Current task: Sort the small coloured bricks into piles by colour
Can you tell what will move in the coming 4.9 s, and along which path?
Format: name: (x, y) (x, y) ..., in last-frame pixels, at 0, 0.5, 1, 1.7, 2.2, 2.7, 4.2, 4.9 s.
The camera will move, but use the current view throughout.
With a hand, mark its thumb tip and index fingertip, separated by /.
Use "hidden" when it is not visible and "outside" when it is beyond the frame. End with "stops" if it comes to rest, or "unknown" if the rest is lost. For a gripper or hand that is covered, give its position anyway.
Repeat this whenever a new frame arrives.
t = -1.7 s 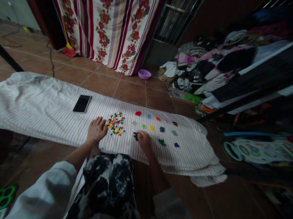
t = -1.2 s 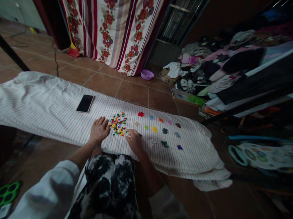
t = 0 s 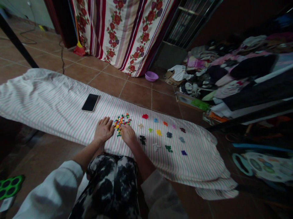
small black brick: hidden (121, 128) (127, 132) (145, 140) (146, 140) hidden hidden hidden
small grey brick: hidden hidden hidden hidden hidden hidden (126, 132) (151, 136)
right hand: (121, 130)/(118, 130) (122, 131)/(119, 129) (128, 136)/(126, 134) (147, 142)/(144, 139) (148, 142)/(145, 138) (125, 143)/(121, 142) (127, 133)/(127, 132) (152, 138)/(150, 135)

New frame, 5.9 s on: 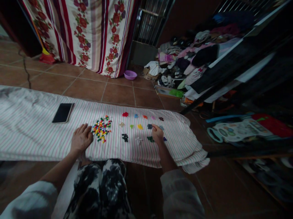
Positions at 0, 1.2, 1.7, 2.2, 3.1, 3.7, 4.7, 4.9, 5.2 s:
small grey brick: hidden hidden hidden hidden (106, 124) hidden (111, 125) (121, 125) (143, 123)
right hand: (154, 128)/(151, 125) (110, 133)/(103, 130) (110, 127)/(106, 127) (107, 126)/(105, 126) (107, 125)/(105, 126) (106, 126)/(104, 124) (112, 128)/(111, 126) (122, 126)/(121, 125) (144, 125)/(143, 123)

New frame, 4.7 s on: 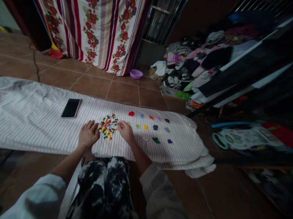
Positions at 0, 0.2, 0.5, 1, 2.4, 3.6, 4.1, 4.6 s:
small grey brick: (118, 123) (127, 124) (149, 124) (157, 126) hidden hidden hidden hidden
small pale brick: hidden hidden hidden hidden hidden (118, 121) (135, 121) hidden
right hand: (119, 126)/(117, 124) (129, 126)/(127, 124) (151, 126)/(149, 124) (159, 128)/(156, 126) (109, 123)/(107, 123) (118, 122)/(120, 121) (135, 122)/(136, 121) unknown

